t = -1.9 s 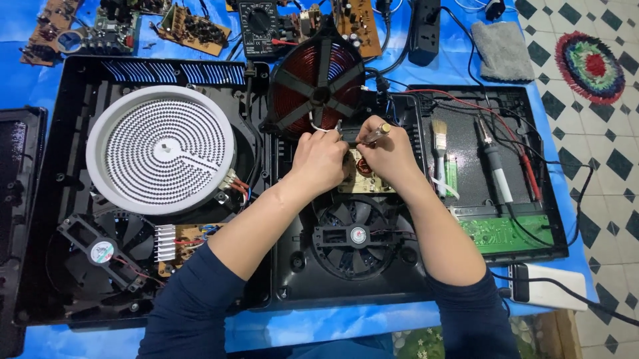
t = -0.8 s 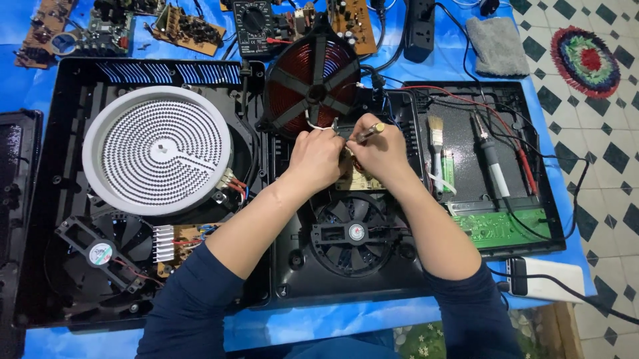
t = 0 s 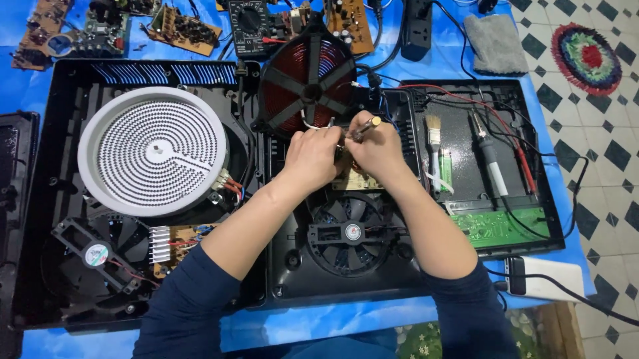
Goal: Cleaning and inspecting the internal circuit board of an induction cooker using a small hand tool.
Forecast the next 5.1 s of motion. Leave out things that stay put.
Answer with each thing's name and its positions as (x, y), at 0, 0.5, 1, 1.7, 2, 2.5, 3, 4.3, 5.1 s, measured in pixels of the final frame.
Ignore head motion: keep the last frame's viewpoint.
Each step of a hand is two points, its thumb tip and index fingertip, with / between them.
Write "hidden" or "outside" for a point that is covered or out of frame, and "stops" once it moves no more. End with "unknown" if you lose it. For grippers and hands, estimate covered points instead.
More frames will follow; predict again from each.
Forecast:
clear tester screwdriver with brass cap: (359, 132) (369, 127) (361, 131) (353, 129) (339, 131) (339, 137) (341, 140) (382, 115) (378, 117)
left hand: (340, 164)/(336, 143) (337, 165)/(335, 143) (338, 165)/(339, 132) (338, 163)/(338, 117) (336, 159)/(335, 113) (335, 160)/(335, 115) (336, 157)/(337, 118) (335, 162)/(338, 132) (337, 161)/(338, 132)
right hand: (348, 140)/(353, 135) (358, 134)/(361, 131) (350, 138)/(350, 135) (340, 128)/(344, 128) (335, 136)/(339, 138) (337, 134)/(336, 133) (341, 136)/(336, 130) (364, 123)/(369, 123) (358, 129)/(363, 128)

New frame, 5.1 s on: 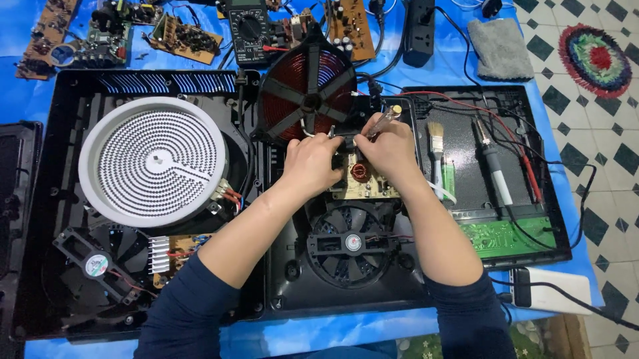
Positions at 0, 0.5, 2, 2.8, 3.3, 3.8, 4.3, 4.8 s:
clear tester screwdriver with brass cap: (379, 126) (354, 142) (364, 135) (365, 137) (364, 136) (365, 134) (359, 135) (378, 128)
right hand: (359, 138)/(364, 137) (350, 148)/(358, 154) (352, 147)/(356, 148) (352, 146)/(357, 148) (351, 146)/(355, 149) (353, 148)/(356, 150) (347, 150)/(353, 154) (362, 137)/(366, 130)

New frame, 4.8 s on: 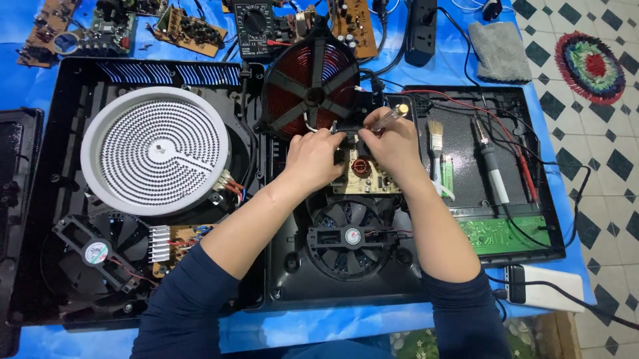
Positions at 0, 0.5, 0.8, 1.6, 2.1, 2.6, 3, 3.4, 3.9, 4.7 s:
clear tester screwdriver with brass cap: (380, 124) (379, 118) (380, 118) (377, 118) (391, 115) (385, 119) (388, 117) (387, 118) stops
right hand: (364, 133)/(368, 126) (367, 131)/(371, 117) (367, 130)/(370, 122) (364, 130)/(366, 124) (381, 127)/(381, 123) (372, 137)/(378, 137) (373, 133)/(377, 133) (374, 131)/(377, 132) (371, 134)/(374, 133) (371, 138)/(375, 137)

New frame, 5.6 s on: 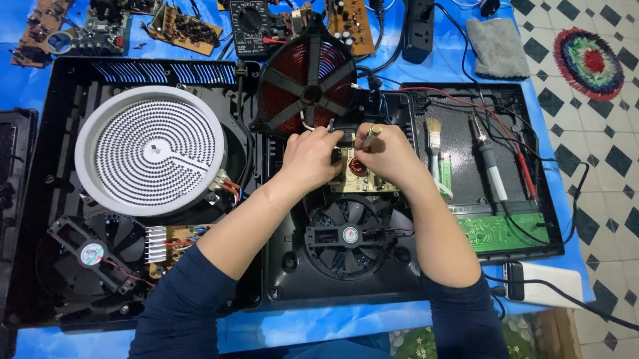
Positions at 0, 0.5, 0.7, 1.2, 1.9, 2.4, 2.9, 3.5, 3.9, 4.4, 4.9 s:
clear tester screwdriver with brass cap: (367, 142) (373, 137) (374, 135) (402, 117) (393, 117) (401, 115) (392, 128) (393, 127) (401, 124) stops
right hand: (360, 155)/(355, 153) (364, 152)/(362, 151) (364, 152)/(361, 150) (385, 131)/(383, 129) (375, 133)/(379, 131) (384, 128)/(385, 129) (378, 141)/(376, 138) (378, 140)/(378, 138) (382, 141)/(381, 137) stops

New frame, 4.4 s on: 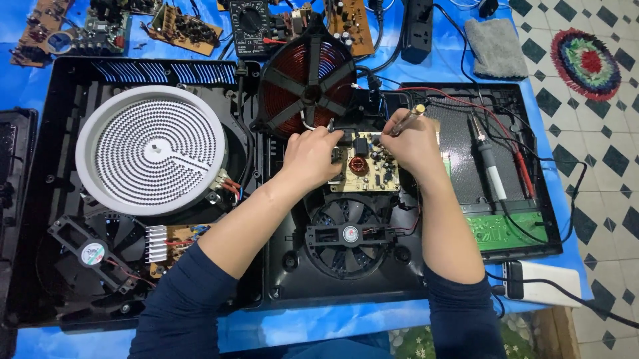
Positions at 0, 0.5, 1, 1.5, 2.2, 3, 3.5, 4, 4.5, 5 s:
clear tester screwdriver with brass cap: (401, 124) (399, 123) (404, 121) (400, 118) (399, 123) (398, 131) (386, 137) (397, 132) (407, 122) (400, 110)
right hand: (383, 140)/(385, 137) (382, 136)/(383, 133) (390, 136)/(388, 134) (393, 133)/(394, 135) (381, 139)/(381, 137) (386, 138)/(385, 136) (381, 138)/(380, 140) (383, 139)/(381, 140) (386, 128)/(387, 125) (382, 123)/(397, 84)

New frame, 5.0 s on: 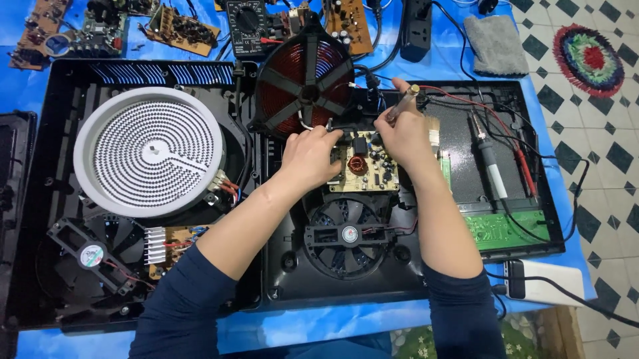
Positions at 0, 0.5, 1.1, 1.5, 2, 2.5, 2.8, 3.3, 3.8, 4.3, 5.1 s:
clear tester screwdriver with brass cap: (398, 109) (395, 106) (389, 104) (391, 100) (392, 99) (390, 106) (387, 111) (385, 112) (398, 109) (391, 112) (383, 119)
right hand: (380, 122)/(395, 83) (384, 120)/(386, 110) (373, 117)/(374, 111) (376, 113)/(378, 108) (377, 113)/(380, 105) (375, 119)/(378, 114) (373, 122)/(374, 118) (372, 123)/(374, 120) (382, 121)/(384, 118) (378, 124)/(377, 119) (372, 130)/(369, 125)

